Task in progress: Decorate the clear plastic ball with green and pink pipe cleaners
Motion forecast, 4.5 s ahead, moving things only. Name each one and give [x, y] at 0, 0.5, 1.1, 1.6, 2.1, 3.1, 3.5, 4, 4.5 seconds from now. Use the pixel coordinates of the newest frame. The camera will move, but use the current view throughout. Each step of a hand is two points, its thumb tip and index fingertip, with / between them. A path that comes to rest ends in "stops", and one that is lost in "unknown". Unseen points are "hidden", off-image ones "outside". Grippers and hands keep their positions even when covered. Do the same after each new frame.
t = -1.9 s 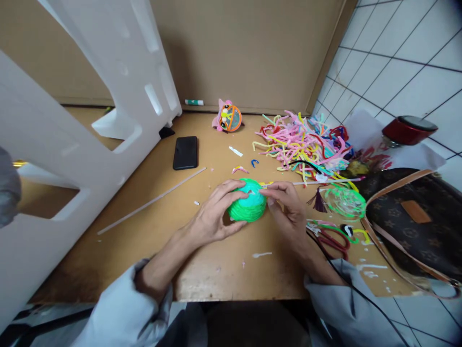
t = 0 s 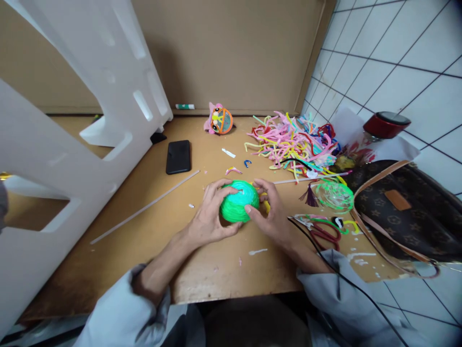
green pipe cleaner: [326, 222] [326, 222] [326, 222] [326, 222] [326, 222] [229, 212] [210, 270] stops
short pink pipe cleaner: hidden hidden hidden hidden hidden [267, 178] [255, 172] [269, 180] [282, 189]
right hand: [247, 205]/[253, 182] [249, 208]/[244, 194] [249, 208]/[243, 200] [248, 216]/[245, 217] [275, 202]/[267, 198] [277, 176]/[276, 163] [269, 171]/[273, 162] [286, 175]/[279, 163] [201, 290]/[207, 281]

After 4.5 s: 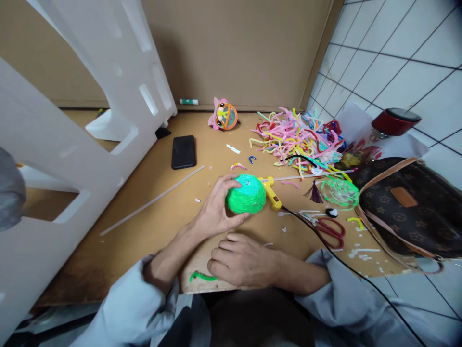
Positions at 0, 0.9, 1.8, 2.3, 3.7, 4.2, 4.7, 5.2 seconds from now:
green pipe cleaner: [204, 277] [215, 236] [279, 168] [279, 171] [283, 174] [282, 174] [280, 173] [281, 181]
left hand: [247, 214]/[242, 188] [248, 214]/[242, 191] [247, 214]/[247, 189] [246, 213]/[246, 192] [247, 215]/[249, 191] [247, 214]/[247, 188] [247, 216]/[250, 191] [247, 218]/[251, 196]
right hand: [209, 281]/[214, 272] [234, 249]/[224, 257] [276, 172]/[276, 170] [273, 175]/[272, 174] [268, 180]/[269, 178] [271, 179]/[271, 179] [267, 181]/[266, 181] [259, 186]/[258, 187]

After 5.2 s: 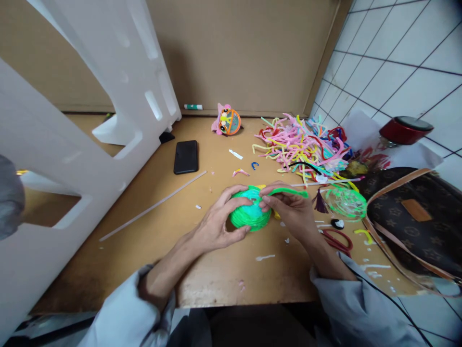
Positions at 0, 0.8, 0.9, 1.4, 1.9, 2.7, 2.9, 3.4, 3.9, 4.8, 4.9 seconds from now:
green pipe cleaner: [284, 191] [270, 188] [270, 186] [270, 186] [268, 186] [267, 188] [268, 187] [266, 188] [264, 189] stops
left hand: [248, 228]/[253, 205] [248, 228]/[253, 207] [247, 228]/[253, 208] [248, 227]/[254, 208] [247, 227]/[247, 200] [248, 227]/[258, 207] [248, 228]/[258, 210] [251, 231]/[258, 212] stops
right hand: [262, 196]/[261, 196] [259, 200]/[265, 206] [258, 201]/[266, 205] [258, 201]/[265, 205] [256, 200]/[265, 203] [258, 199]/[265, 203] [258, 200]/[265, 203] [258, 201]/[265, 206] [256, 204]/[264, 205] stops

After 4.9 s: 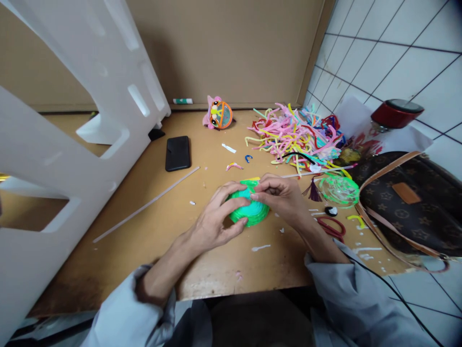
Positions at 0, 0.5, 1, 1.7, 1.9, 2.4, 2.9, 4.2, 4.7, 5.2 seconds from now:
ball wrapped in green pipe cleaners: [249, 203] [249, 204] [248, 204] [249, 204] [250, 205] [249, 204] [250, 203] [249, 202] [250, 201] [228, 188]
green pipe cleaner: [254, 184] [256, 173] [270, 180] [267, 187] [266, 189] [264, 185] [265, 184] [262, 181] [252, 173] [223, 159]
left hand: [245, 218]/[249, 205] [244, 218]/[254, 206] [244, 219]/[253, 209] [238, 215]/[252, 208] [238, 214]/[252, 208] [246, 220]/[252, 208] [244, 215]/[247, 208] [248, 220]/[247, 202] [257, 220]/[247, 195] [238, 206]/[220, 181]
right hand: [247, 197]/[254, 198] [249, 191]/[256, 193] [257, 188]/[262, 189] [252, 189]/[258, 193] [250, 190]/[256, 195] [251, 190]/[256, 191] [251, 189]/[256, 191] [252, 189]/[257, 189] [258, 186]/[259, 182] [273, 174]/[273, 181]

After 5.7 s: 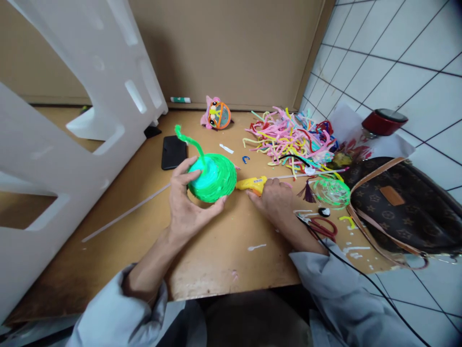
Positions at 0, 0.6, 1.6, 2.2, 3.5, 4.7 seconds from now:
ball wrapped in green pipe cleaners: [213, 178] [217, 182] [234, 193] stops
green pipe cleaner: [193, 144] [204, 149] [252, 182] [249, 181] [250, 187] [250, 188]
yellow hot glue gun: [253, 184] [265, 172] [277, 172] [276, 176] [279, 178] [279, 179]
left hand: [227, 197]/[202, 173] [232, 202]/[209, 176] [239, 211]/[236, 191] [239, 211]/[237, 190] [239, 211]/[236, 194] [239, 211]/[236, 195]
right hand: [249, 191]/[267, 186] [268, 182]/[276, 177] [276, 184]/[283, 179] [276, 186]/[279, 179] [278, 185]/[282, 180] [281, 184]/[283, 185]

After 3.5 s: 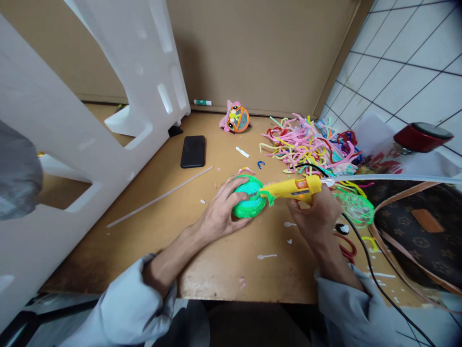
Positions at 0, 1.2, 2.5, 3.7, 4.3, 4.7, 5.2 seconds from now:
ball wrapped in green pipe cleaners: [249, 197] [249, 197] [251, 202] stops
green pipe cleaner: [266, 194] [266, 195] [272, 194] [267, 188] [266, 189] [262, 189] [242, 195]
yellow hot glue gun: [297, 188] [297, 189] [279, 188] [299, 186] stops
left hand: [252, 217]/[251, 200] [252, 217]/[251, 201] [252, 222]/[253, 201] [254, 222]/[255, 204] [255, 220]/[252, 201] [261, 197]/[262, 182] [253, 196]/[255, 193]
right hand: [295, 195]/[300, 191] [297, 194]/[301, 195] [291, 189]/[288, 191] [260, 192]/[259, 191] [261, 194]/[259, 193] [262, 194]/[257, 195] [261, 193]/[254, 193]

